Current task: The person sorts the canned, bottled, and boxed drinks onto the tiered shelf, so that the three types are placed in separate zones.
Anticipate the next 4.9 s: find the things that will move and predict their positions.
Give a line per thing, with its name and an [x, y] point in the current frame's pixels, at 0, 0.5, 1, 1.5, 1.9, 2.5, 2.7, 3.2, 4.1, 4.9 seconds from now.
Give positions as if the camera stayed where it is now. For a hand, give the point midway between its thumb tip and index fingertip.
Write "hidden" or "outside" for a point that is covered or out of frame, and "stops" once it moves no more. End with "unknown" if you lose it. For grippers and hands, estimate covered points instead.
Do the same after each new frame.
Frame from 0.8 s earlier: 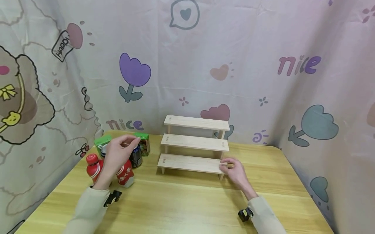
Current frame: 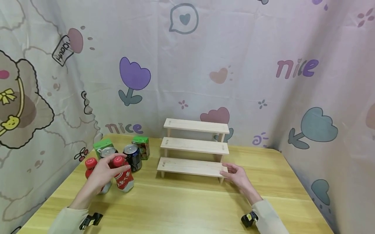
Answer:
red and white drink bottle: [123, 174] [123, 174] [125, 173] [134, 161] [145, 150] [159, 138] [163, 133] [178, 123] [199, 113] [204, 111]
left hand: [123, 162] [121, 171] [122, 167] [132, 154] [142, 142] [158, 130] [162, 124] [176, 114] [200, 106] [205, 103]

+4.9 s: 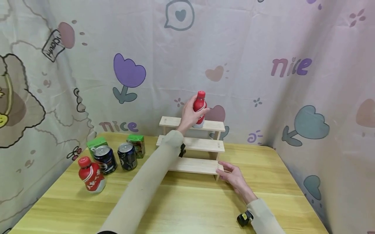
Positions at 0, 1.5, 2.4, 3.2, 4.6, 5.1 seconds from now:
left hand: [202, 101] [197, 113] [196, 116] [185, 122] [138, 130] [114, 133]

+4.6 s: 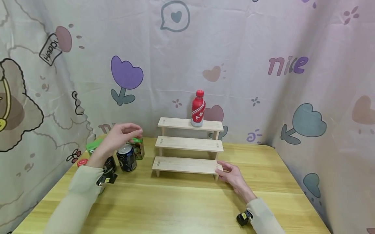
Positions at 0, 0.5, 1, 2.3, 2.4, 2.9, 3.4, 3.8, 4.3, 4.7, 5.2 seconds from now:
red and white drink bottle: [84, 165] [84, 165] [84, 165] [91, 176] [91, 176] [94, 172] [110, 160] [123, 148] [135, 139] [143, 133] [153, 124]
left hand: [136, 132] [112, 135] [97, 149] [86, 178] [86, 178] [89, 170] [102, 154] [113, 142] [126, 130] [135, 124] [144, 116]

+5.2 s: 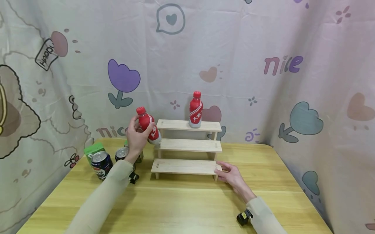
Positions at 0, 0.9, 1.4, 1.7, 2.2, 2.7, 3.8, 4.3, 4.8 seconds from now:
red and white drink bottle: [149, 126] [165, 115] [173, 113] [177, 111] [180, 109] stops
left hand: [142, 119] [161, 108] [170, 105] [174, 104] stops

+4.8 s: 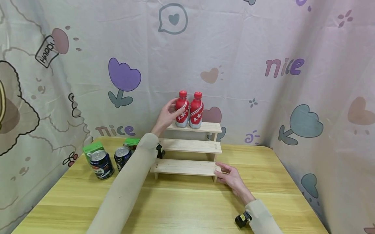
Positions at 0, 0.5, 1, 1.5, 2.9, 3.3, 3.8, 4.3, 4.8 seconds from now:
dark blue soda can: [122, 157] [122, 157] [122, 157] [122, 157] [122, 157] [127, 160] [128, 159] [132, 155] [136, 147]
left hand: [177, 102] [167, 108] [161, 118] [150, 128] [125, 147] [124, 152] [123, 154] [125, 148] [128, 138]

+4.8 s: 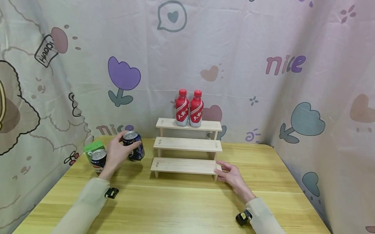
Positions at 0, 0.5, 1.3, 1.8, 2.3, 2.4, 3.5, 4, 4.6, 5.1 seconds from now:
dark blue soda can: [134, 146] [142, 142] [157, 135] [167, 135] [177, 135] [179, 135] [194, 134] stops
left hand: [128, 137] [138, 134] [153, 126] [164, 127] [174, 127] [177, 127] [192, 128] stops

